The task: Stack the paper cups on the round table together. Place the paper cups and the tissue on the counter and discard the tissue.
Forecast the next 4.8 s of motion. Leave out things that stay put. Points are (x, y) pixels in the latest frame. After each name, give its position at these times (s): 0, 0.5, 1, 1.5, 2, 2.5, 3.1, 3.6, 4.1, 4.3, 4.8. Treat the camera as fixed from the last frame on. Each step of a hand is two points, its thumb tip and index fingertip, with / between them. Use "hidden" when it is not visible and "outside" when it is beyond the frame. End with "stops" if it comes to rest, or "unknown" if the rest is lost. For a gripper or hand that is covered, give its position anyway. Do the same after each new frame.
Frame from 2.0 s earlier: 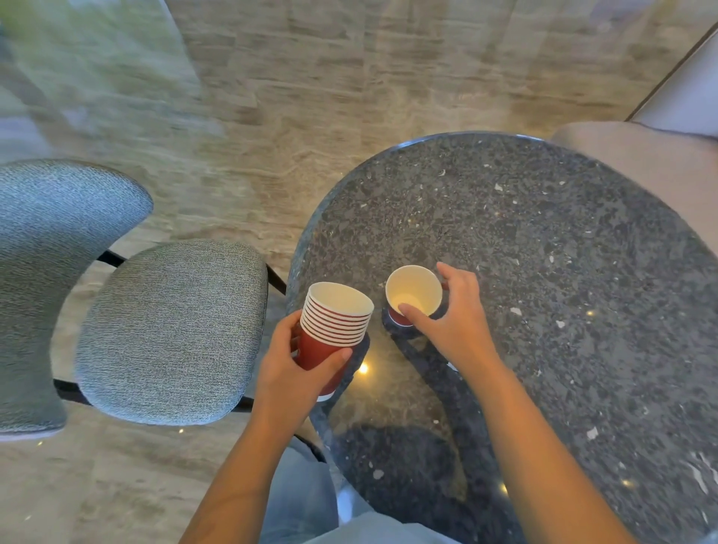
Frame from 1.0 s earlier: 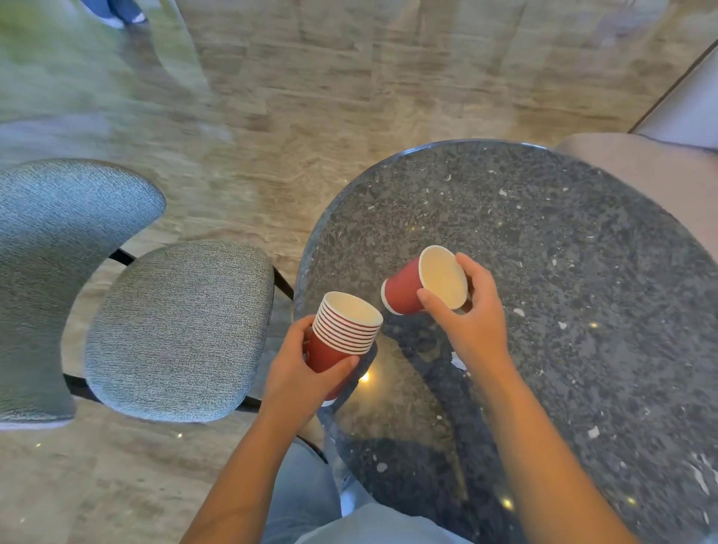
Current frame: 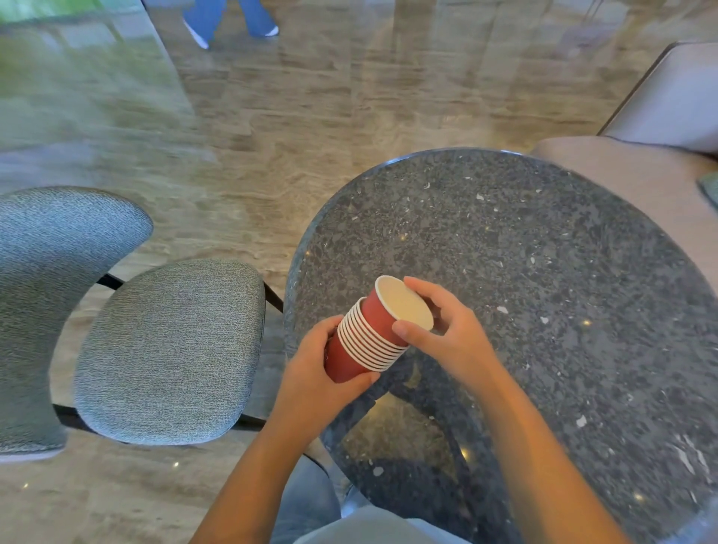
stack of red paper cups: (358, 347) (362, 337) (363, 336) (357, 345) (331, 354) (228, 385) outside outside outside outside outside
crumpled white tissue: (447, 359) (447, 359) (447, 359) (447, 359) (441, 360) (317, 353) outside outside outside outside outside
left hand: (378, 374)/(355, 321) (381, 373)/(351, 308) (377, 372)/(350, 320) (372, 368)/(338, 318) (347, 376)/(311, 324) (254, 398)/(204, 360) outside outside outside outside outside
right hand: (392, 324)/(399, 277) (381, 340)/(388, 290) (398, 327)/(406, 283) (450, 364)/(456, 345) (440, 367)/(440, 364) (335, 351)/(332, 355) (8, 465)/outside outside outside outside outside

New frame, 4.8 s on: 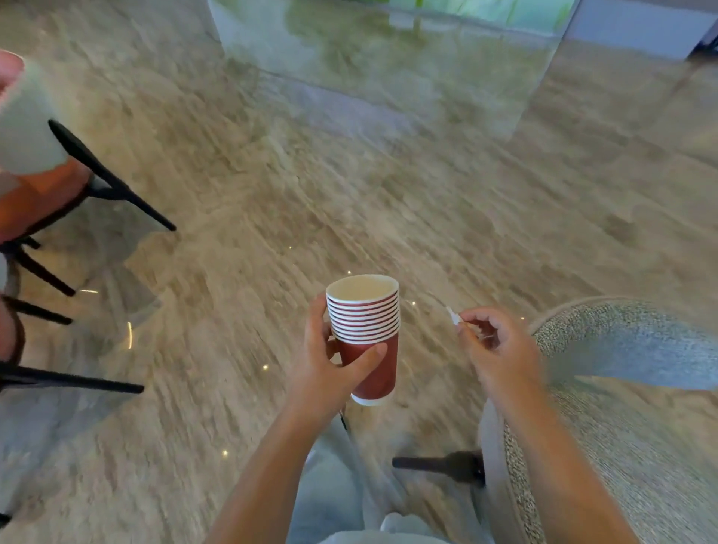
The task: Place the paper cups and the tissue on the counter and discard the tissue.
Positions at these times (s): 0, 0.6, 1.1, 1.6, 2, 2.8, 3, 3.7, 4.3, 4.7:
stack of red paper cups: (366, 337) (383, 156) (568, 85) (702, 62) outside outside outside outside outside outside
crumpled white tissue: (457, 317) (451, 158) (635, 97) outside outside outside outside outside outside hidden
left hand: (383, 350)/(342, 292) (392, 156)/(379, 131) (580, 83)/(569, 75) (715, 60)/(704, 61) outside outside outside outside outside outside
right hand: (455, 324)/(455, 315) (449, 165)/(448, 154) (628, 108)/(636, 91) outside outside outside outside outside outside unknown

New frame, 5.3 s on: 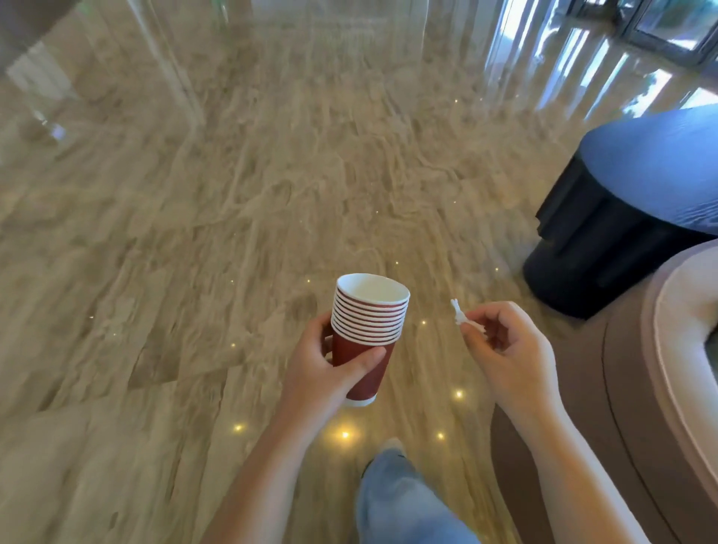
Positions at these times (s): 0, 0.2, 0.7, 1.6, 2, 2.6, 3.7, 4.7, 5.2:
stack of red paper cups: (367, 335) (389, 210) (352, 89) outside outside outside outside outside outside
crumpled white tissue: (461, 315) (469, 200) (396, 78) outside outside outside outside outside outside
left hand: (383, 356)/(354, 314) (403, 221)/(377, 202) (357, 87)/(345, 89) outside outside outside outside outside outside
right hand: (458, 324)/(464, 323) (466, 214)/(470, 203) (398, 88)/(395, 74) outside outside outside outside outside outside

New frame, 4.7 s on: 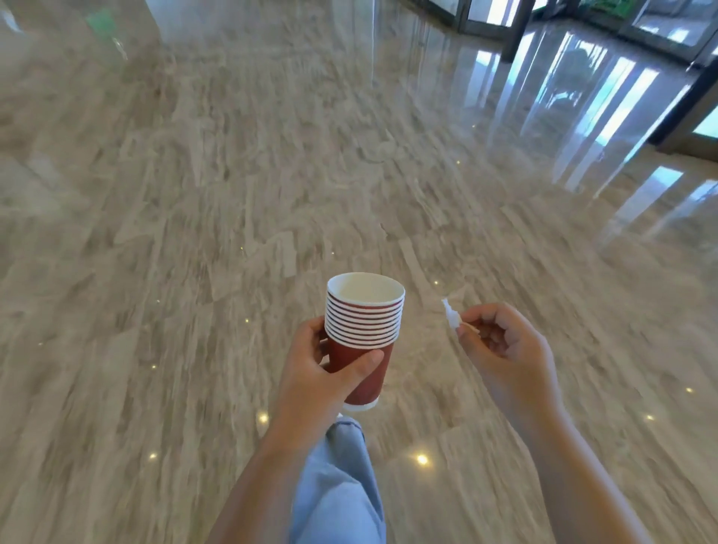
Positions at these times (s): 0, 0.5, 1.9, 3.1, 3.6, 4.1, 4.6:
stack of red paper cups: (362, 338) (312, 134) outside outside outside outside outside
crumpled white tissue: (453, 316) (359, 113) outside outside outside outside outside
left hand: (382, 360)/(344, 323) (321, 146)/(301, 126) outside outside outside outside outside
right hand: (454, 328)/(457, 321) (363, 125)/(360, 111) outside outside outside outside outside

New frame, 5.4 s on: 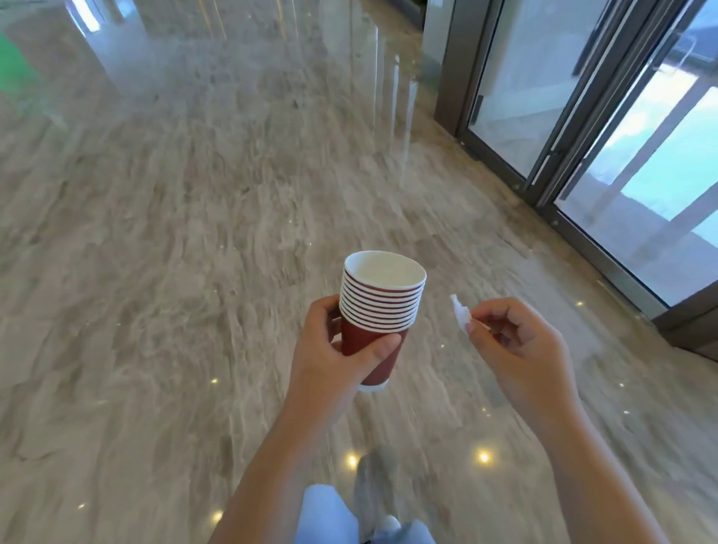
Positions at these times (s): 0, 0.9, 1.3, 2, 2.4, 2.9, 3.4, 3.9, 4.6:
stack of red paper cups: (378, 317) (297, 84) (326, 27) outside outside outside outside outside outside
crumpled white tissue: (461, 313) (329, 79) (357, 23) outside outside outside outside outside outside
left hand: (397, 347)/(357, 304) (303, 89)/(290, 84) (333, 31)/(320, 28) outside outside outside outside outside outside
right hand: (462, 326)/(469, 324) (333, 91)/(329, 76) (358, 32)/(356, 20) outside outside outside outside outside outside

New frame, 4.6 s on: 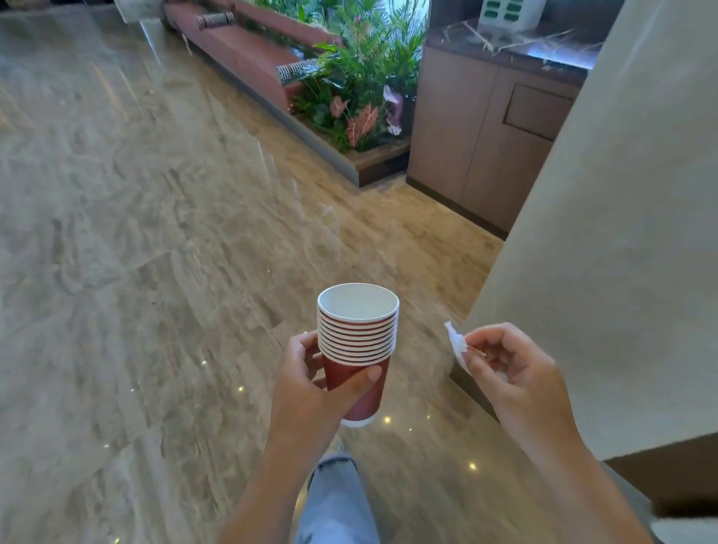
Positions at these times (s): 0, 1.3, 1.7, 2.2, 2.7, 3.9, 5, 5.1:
stack of red paper cups: (358, 351) (387, 57) (415, 55) (441, 27) (495, 20) (557, 2) (575, 9) (577, 9)
crumpled white tissue: (457, 342) (424, 56) (448, 55) (462, 22) (516, 19) (576, 2) (591, 7) (591, 7)
left hand: (377, 380)/(334, 335) (391, 59)/(381, 58) (419, 58)/(411, 56) (444, 29)/(440, 27) (497, 21)/(493, 20) (558, 7)/outside (579, 14)/(569, 9) (581, 14)/(570, 9)
right hand: (458, 352)/(461, 348) (426, 64)/(424, 52) (449, 61)/(447, 51) (463, 27)/(461, 20) (517, 25)/(516, 16) (576, 6)/outside (591, 11)/(592, 5) (591, 10)/(592, 5)

